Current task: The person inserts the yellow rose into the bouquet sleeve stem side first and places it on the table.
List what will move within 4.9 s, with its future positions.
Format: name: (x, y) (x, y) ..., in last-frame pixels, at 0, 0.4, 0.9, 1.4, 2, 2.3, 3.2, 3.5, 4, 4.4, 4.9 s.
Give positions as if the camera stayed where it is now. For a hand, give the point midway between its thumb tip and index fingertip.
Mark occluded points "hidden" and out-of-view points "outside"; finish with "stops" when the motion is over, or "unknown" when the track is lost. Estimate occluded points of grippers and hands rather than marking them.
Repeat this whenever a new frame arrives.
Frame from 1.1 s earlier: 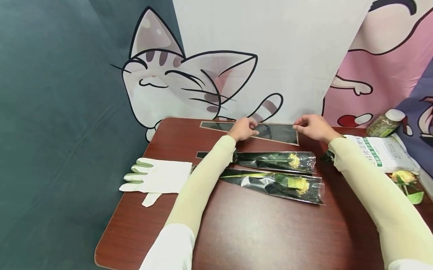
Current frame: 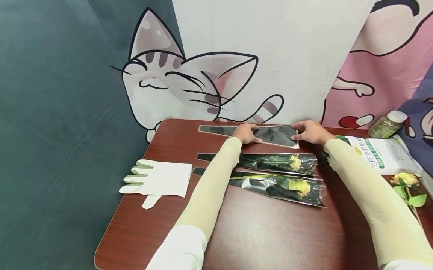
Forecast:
black and clear bouquet sleeve: (260, 134) (260, 134) (260, 134) (243, 133) (247, 135) (247, 135) (249, 133) (249, 134) (250, 134) (248, 134) (244, 136)
left hand: (261, 134) (261, 135) (260, 135) (276, 133) (288, 131) (287, 130) (289, 133) (288, 135) (290, 135) (289, 136) (283, 137)
right hand: (292, 132) (294, 129) (295, 133) (292, 134) (289, 135) (288, 136) (293, 137) (294, 139) (294, 139) stops

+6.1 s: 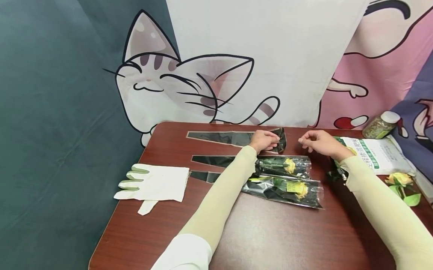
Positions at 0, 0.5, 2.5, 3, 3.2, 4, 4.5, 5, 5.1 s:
yellow rose with stem: (406, 196) (406, 196) hidden hidden hidden (366, 166) (355, 141) (347, 129) (347, 129)
right hand: (301, 142) (323, 153) unknown

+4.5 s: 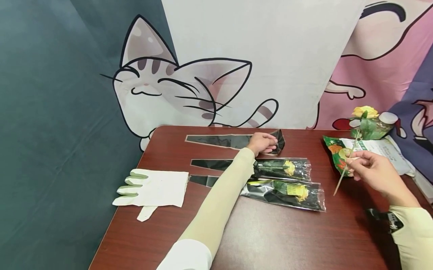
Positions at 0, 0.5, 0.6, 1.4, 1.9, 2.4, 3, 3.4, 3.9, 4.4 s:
yellow rose with stem: (354, 144) (348, 132) (347, 131) (345, 120) (333, 120) (324, 122) (317, 126) (312, 128) (310, 128) (314, 130)
right hand: (348, 161) (338, 146) (336, 144) (330, 132) (316, 129) (306, 132) (301, 134) (296, 137) (299, 133) (305, 130)

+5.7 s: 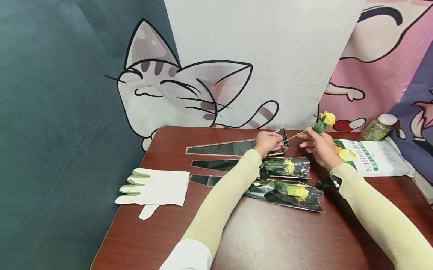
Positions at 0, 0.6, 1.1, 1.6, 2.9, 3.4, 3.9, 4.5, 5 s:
yellow rose with stem: (304, 132) (305, 131) (305, 132) (298, 135) (297, 140) (291, 141) (289, 141) stops
right hand: (307, 130) (313, 127) (309, 130) (300, 133) (322, 129) (313, 132) (305, 133) (301, 135) (295, 137)

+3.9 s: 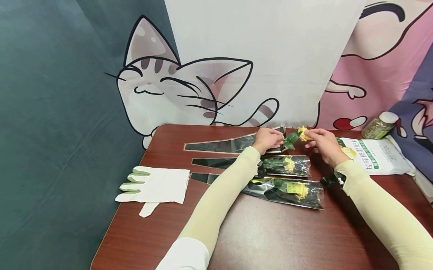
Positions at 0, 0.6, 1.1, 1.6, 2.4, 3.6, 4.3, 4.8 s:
yellow rose with stem: (290, 140) (288, 140) (287, 140) (287, 138) (285, 138) (281, 142) (276, 144) (272, 145)
right hand: (306, 132) (301, 133) (295, 135) (291, 136) (288, 136) stops

